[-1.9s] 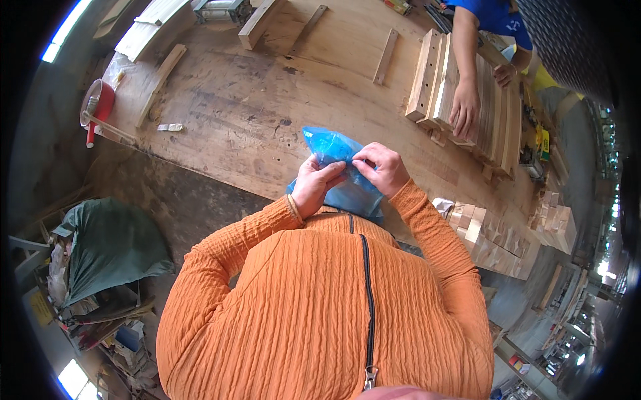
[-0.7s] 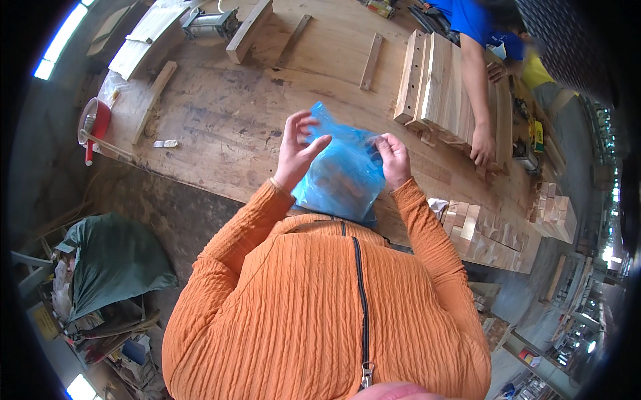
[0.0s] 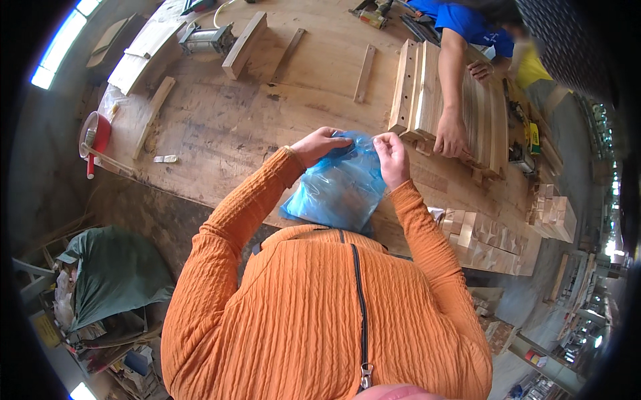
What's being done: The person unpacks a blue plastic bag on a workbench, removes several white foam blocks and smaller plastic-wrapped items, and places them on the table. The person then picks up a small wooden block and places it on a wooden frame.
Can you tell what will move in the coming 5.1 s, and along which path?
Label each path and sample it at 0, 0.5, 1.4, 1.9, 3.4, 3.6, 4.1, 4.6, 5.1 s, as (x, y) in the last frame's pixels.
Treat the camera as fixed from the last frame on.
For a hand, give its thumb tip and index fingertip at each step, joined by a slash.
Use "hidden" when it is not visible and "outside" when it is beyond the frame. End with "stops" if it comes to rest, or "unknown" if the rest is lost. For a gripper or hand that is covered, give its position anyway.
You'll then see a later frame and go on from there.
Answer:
blue plastic bag: (339, 184) (337, 190) (339, 187) (337, 185) (315, 163) (314, 171) (328, 193) (332, 193) (327, 189)
left hand: (351, 141)/(355, 145) (338, 146)/(342, 144) (323, 146)/(328, 147) (338, 143)/(333, 136) (288, 201)/(293, 200) (295, 204)/(298, 202) (287, 205)/(285, 211) (285, 207)/(288, 208) (287, 209)/(293, 204)
right hand: (376, 138)/(376, 144) (351, 150)/(352, 151) (387, 156)/(383, 160) (380, 160)/(385, 159) (292, 193)/(298, 182) (317, 145)/(325, 130) (339, 182)/(346, 173) (306, 185)/(309, 182) (297, 203)/(295, 200)

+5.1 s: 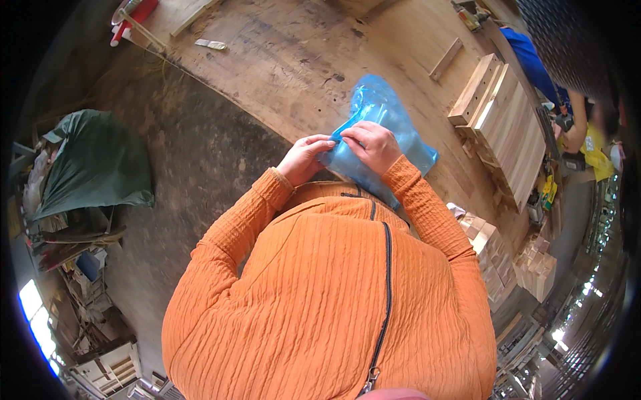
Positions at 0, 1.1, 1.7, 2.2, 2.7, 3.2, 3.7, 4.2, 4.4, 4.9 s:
blue plastic bag: (383, 140) (370, 146) (382, 144) (385, 134) (380, 134) (378, 148) (377, 140) (377, 140) (378, 141) (374, 136)
left hand: (331, 142)/(337, 139) (331, 144)/(333, 145) (333, 146)/(332, 146) (342, 145)/(340, 143) (336, 148)/(333, 147) (357, 123)/(348, 116) (347, 120)/(350, 120) (353, 120)/(358, 119) (356, 121)/(360, 121) (353, 112)/(351, 114)
right hand: (348, 139)/(347, 135) (384, 108)/(382, 108) (423, 245)/(423, 244) (346, 143)/(347, 139) (368, 132)/(368, 136) (404, 278)/(400, 268) (364, 125)/(363, 120) (365, 121)/(366, 119) (365, 121)/(369, 119) (381, 114)/(384, 115)

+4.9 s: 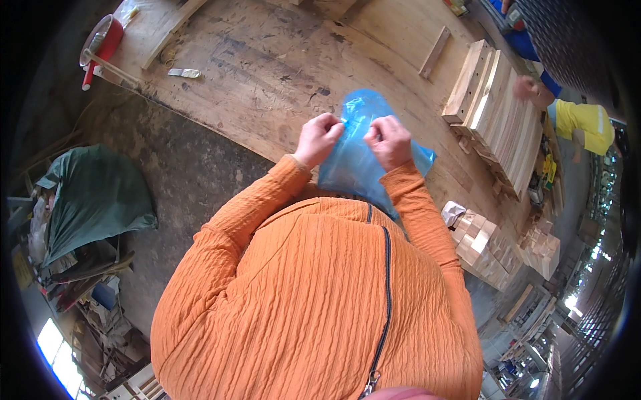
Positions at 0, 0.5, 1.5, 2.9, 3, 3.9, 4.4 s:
left hand: (344, 127)/(342, 128) (345, 132)/(347, 129) (358, 127)/(359, 132) (348, 111)/(350, 118) (347, 107)/(349, 117) (329, 104)/(330, 108) (359, 114)/(359, 120)
right hand: (373, 128)/(376, 128) (361, 128)/(364, 108) (366, 132)/(369, 130) (380, 122)/(378, 119) (379, 124)/(378, 119) (376, 138)/(381, 139) (379, 122)/(382, 124)

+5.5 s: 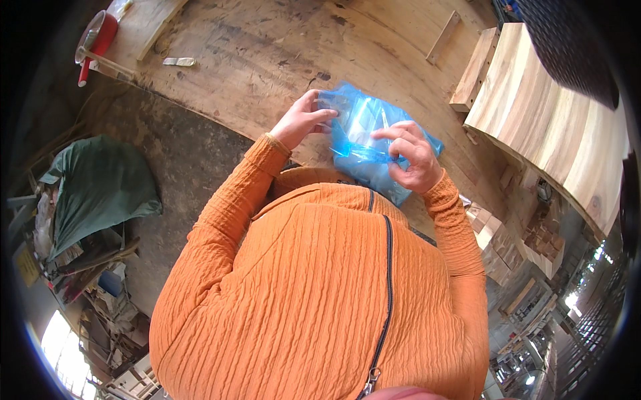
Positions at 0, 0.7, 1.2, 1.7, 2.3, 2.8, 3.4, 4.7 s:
left hand: (334, 106)/(335, 99) (333, 125)/(334, 128) (345, 138)/(343, 143) (341, 129)/(338, 138) (341, 126)/(340, 134) (327, 120)/(329, 127) (321, 151)/(321, 150) (323, 147)/(317, 132)
right hand: (393, 159)/(396, 156) (356, 147)/(358, 140) (344, 163)/(352, 157) (339, 158)/(347, 154) (346, 160)/(357, 161) (353, 169)/(353, 162) (355, 174)/(349, 170) (336, 160)/(338, 151)

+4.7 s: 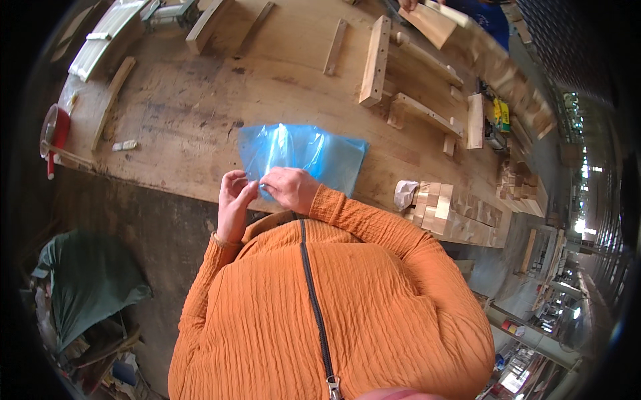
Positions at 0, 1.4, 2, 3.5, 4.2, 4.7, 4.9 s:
left hand: (252, 185)/(244, 174) (249, 169)/(254, 176) (250, 188)/(250, 185) (255, 195)/(261, 188) stops
right hand: (267, 192)/(267, 184) (274, 169)/(271, 172) (266, 189)/(264, 185) (269, 186)/(272, 187) stops

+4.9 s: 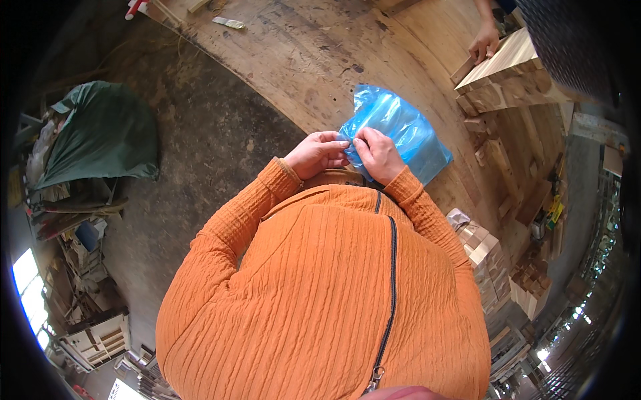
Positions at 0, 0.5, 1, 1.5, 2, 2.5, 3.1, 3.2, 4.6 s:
left hand: (344, 141)/(349, 141) (348, 143)/(345, 138) (346, 142)/(343, 138) (335, 132)/(332, 128) (341, 139)/(340, 142) (340, 145)/(347, 141) (322, 139)/(326, 139) (323, 133)/(326, 129) (364, 98)/(365, 98)
right hand: (357, 140)/(359, 141) (357, 139)/(359, 139) (355, 140)/(357, 140) (354, 135)/(359, 137) (357, 135)/(361, 137) (363, 132)/(361, 136) (375, 167)/(381, 156) (388, 164)/(393, 155) (465, 104)/(469, 117)

